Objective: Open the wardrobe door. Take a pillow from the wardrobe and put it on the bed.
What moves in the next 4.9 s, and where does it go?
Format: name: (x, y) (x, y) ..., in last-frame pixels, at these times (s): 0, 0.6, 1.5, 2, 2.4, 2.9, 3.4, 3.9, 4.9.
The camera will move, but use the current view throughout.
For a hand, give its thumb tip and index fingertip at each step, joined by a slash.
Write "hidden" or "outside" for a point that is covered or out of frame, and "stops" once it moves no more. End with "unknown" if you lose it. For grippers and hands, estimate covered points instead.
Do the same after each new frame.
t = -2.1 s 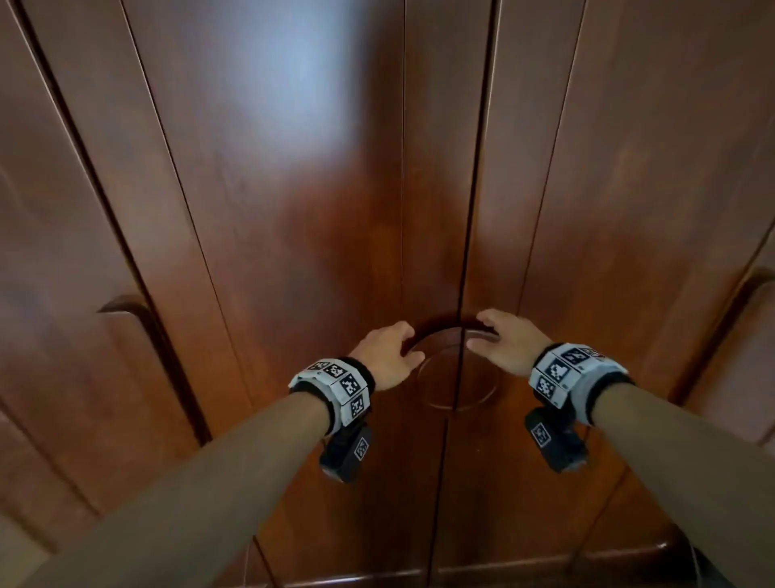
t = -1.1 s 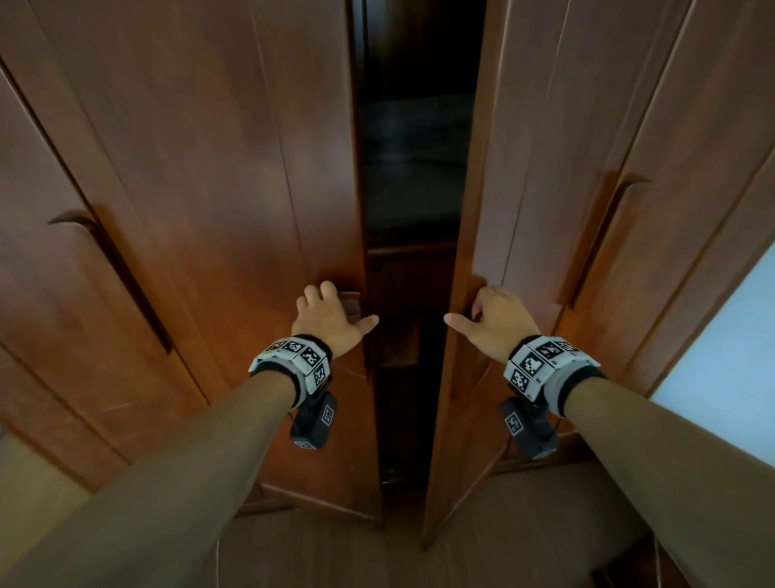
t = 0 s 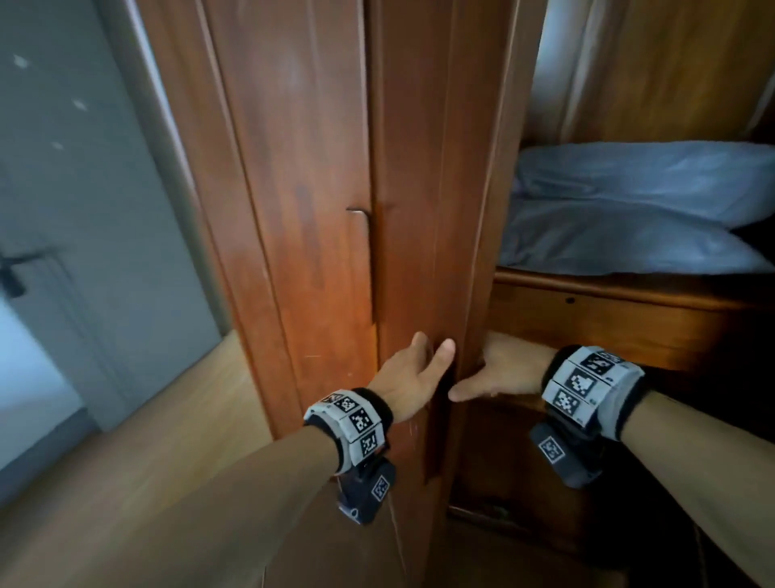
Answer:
brown wooden wardrobe door: (442, 267) (321, 276) hidden hidden hidden hidden hidden hidden hidden
brown wooden wardrobe door: (490, 267) (748, 293) outside outside outside outside stops
grey pillow: (642, 178) (642, 178) (642, 178) (642, 178) (642, 178) (642, 178) (642, 178) (641, 151) (650, 142)
left hand: (454, 335)/(438, 351) (337, 385)/(302, 365) outside outside outside outside (631, 191)/(620, 163) (595, 140)/(568, 145) (573, 143)/(572, 139)
right hand: (448, 395)/(447, 374) (330, 396)/(324, 361) outside outside outside outside (734, 229)/(754, 214) (679, 135)/(706, 133) (727, 154)/(748, 157)

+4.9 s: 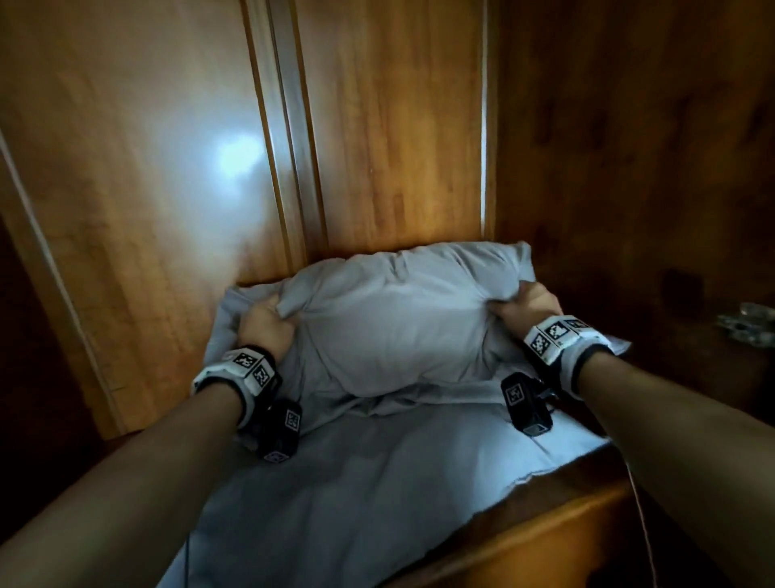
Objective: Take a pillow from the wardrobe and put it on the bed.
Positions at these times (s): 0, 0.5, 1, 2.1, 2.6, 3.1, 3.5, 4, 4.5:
left hand: (293, 315)/(292, 305) (411, 513)/(405, 503) outside unknown
right hand: (488, 302)/(508, 298) outside unknown

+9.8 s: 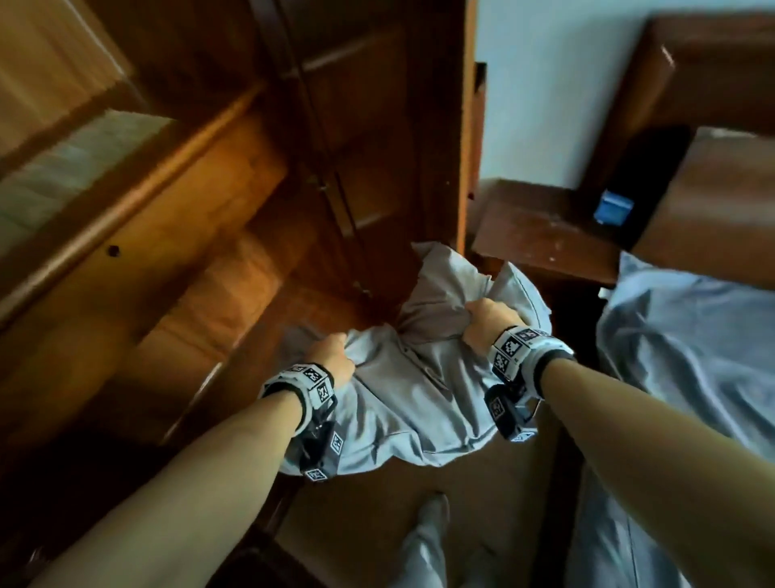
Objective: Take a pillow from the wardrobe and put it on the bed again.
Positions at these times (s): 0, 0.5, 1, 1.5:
grey pillow: (412, 376) (589, 383) outside outside
left hand: (343, 362)/(337, 338) (514, 351)/(517, 350) (754, 326)/(739, 323) (752, 314)/(738, 300)
right hand: (465, 324)/(458, 320) (687, 374)/(676, 368) outside outside

